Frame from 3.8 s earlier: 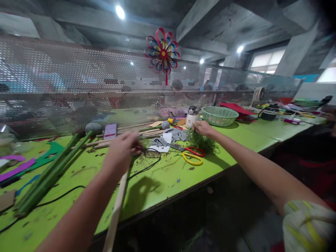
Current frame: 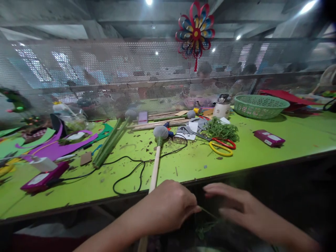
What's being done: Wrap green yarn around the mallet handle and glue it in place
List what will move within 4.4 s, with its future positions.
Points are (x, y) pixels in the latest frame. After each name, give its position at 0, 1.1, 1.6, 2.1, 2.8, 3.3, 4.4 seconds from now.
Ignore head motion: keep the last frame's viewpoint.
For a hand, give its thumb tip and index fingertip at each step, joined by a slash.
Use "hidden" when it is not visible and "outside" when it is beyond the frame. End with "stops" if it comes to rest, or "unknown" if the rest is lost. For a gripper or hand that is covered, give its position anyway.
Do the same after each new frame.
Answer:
wooden mallet with gray cloth head: (157, 157) (157, 157) (158, 157) (159, 156) (142, 163) (163, 214) (159, 242)
strand of green yarn: (208, 213) (174, 174) (202, 169) (204, 170) (192, 161) (191, 217) (183, 228)
left hand: (198, 208)/(190, 218) (169, 161)/(164, 170) (160, 145)/(158, 144) (161, 144)/(159, 144) (154, 156)/(147, 160) (167, 207)/(166, 214) (161, 220)/(169, 209)
right hand: (222, 214)/(208, 196) (181, 174)/(180, 183) (208, 167)/(204, 173) (209, 167)/(208, 175) (191, 162)/(188, 167) (183, 200)/(177, 202) (175, 220)/(172, 224)

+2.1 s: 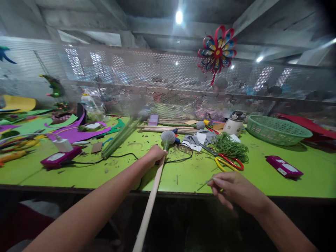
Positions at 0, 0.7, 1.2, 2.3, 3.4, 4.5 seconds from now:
wooden mallet with gray cloth head: (163, 160) (149, 162) (159, 218) (151, 245) (153, 250) (152, 247)
strand of green yarn: (207, 183) (197, 171) (187, 229) (176, 239) (166, 232) (163, 231)
left hand: (167, 148)/(165, 147) (160, 157)/(153, 160) (164, 212)/(161, 219) (156, 224)/(165, 215) (152, 226)/(157, 218) (154, 231)/(155, 221)
right hand: (213, 181)/(210, 189) (195, 171)/(191, 176) (181, 208)/(174, 209) (170, 228)/(165, 232) (169, 242)/(161, 251) (168, 241)/(158, 240)

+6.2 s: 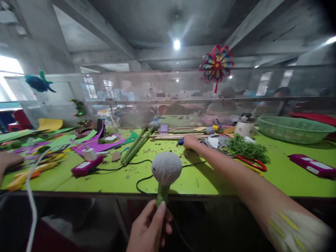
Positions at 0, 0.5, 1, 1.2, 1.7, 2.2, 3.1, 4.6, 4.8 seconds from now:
wooden mallet with gray cloth head: (161, 204) (167, 199) (180, 218) (183, 218) (182, 218) (183, 218) (182, 217) (190, 222) (189, 222)
strand of green yarn: (178, 230) (181, 228) outside outside outside outside outside outside outside
blue hot glue gun: (182, 141) (195, 129) (212, 174) (238, 241) (228, 231) (228, 229) (228, 228) (243, 241) (239, 239)
left hand: (169, 204)/(169, 212) (174, 196)/(175, 208) (187, 210)/(187, 219) (190, 214)/(191, 222) (189, 215)/(190, 223) (190, 214)/(191, 224) (190, 214)/(192, 226) (192, 220)/(199, 245) (192, 217)/(198, 250)
right hand: (182, 140)/(183, 137) (195, 132)/(196, 131) unknown

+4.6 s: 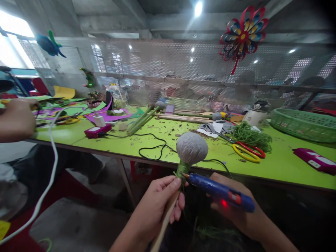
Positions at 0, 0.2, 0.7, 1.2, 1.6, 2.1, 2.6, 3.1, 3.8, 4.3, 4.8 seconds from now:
wooden mallet with gray cloth head: (180, 180) (178, 180) (179, 178) (152, 168) (157, 165) (157, 162) (162, 160) (168, 157) (180, 170) stops
strand of green yarn: (186, 210) (186, 209) (185, 211) (169, 199) (166, 187) (164, 181) (170, 185) (177, 188) (198, 195) stops
blue hot glue gun: (220, 191) (218, 190) (214, 188) (221, 139) (187, 118) hidden hidden hidden (181, 119) stops
left hand: (182, 178)/(184, 196) (182, 177)/(183, 199) (182, 179)/(184, 194) (156, 169)/(160, 176) (163, 166)/(163, 177) (161, 163)/(161, 173) unknown
right hand: (211, 203)/(216, 202) (209, 198)/(216, 201) (207, 199)/(211, 198) (212, 147)/(215, 153) (188, 121)/(190, 118) unknown

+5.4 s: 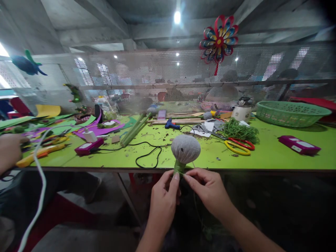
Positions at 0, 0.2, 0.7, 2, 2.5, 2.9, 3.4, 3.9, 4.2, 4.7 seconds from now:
wooden mallet with gray cloth head: (178, 176) (178, 176) (178, 176) (177, 182) (178, 184) (180, 187) (187, 197) (183, 191) stops
strand of green yarn: (195, 197) (195, 197) (195, 197) (195, 197) (194, 197) (195, 199) (200, 208) (196, 205) stops
left hand: (179, 174)/(181, 173) (180, 174)/(181, 173) (180, 175)/(182, 174) (177, 174)/(184, 181) (178, 175)/(183, 189) (176, 178)/(185, 187) (181, 182)/(197, 201) (187, 196)/(186, 197) (187, 192)/(188, 196) (188, 192)/(190, 208)
right hand: (185, 176)/(183, 180) (185, 177)/(183, 180) (186, 178)/(183, 182) (186, 179)/(181, 180) (187, 179)/(182, 180) (187, 180)/(186, 187) (193, 189)/(185, 182) (191, 186)/(192, 187) (191, 183)/(186, 179) (192, 186)/(187, 181)

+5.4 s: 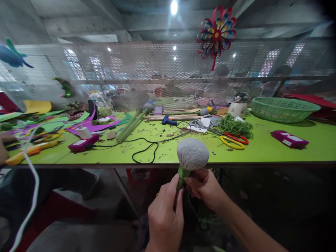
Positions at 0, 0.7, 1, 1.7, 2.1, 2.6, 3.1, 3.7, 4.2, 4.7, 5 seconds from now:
wooden mallet with gray cloth head: (181, 183) (175, 182) (173, 182) (176, 187) (174, 187) (174, 187) (176, 186) stops
strand of green yarn: (189, 197) (190, 197) (187, 189) (192, 192) (190, 187) (190, 188) (191, 186) (184, 182) stops
left hand: (184, 191)/(183, 178) (179, 184)/(176, 173) (174, 183)/(174, 174) (175, 187)/(179, 182) (172, 187)/(176, 184) (172, 184)/(175, 187) (175, 184)/(180, 183) (176, 185)/(181, 184) (176, 185)/(181, 185) (176, 183)/(180, 183) (181, 181)/(182, 180)
right hand: (185, 181)/(186, 182) (184, 177)/(181, 177) (183, 181)/(184, 185) (186, 179)/(187, 182) (184, 178)/(186, 182) (184, 180)/(186, 184) (187, 176)/(187, 177) (185, 182)/(185, 185) stops

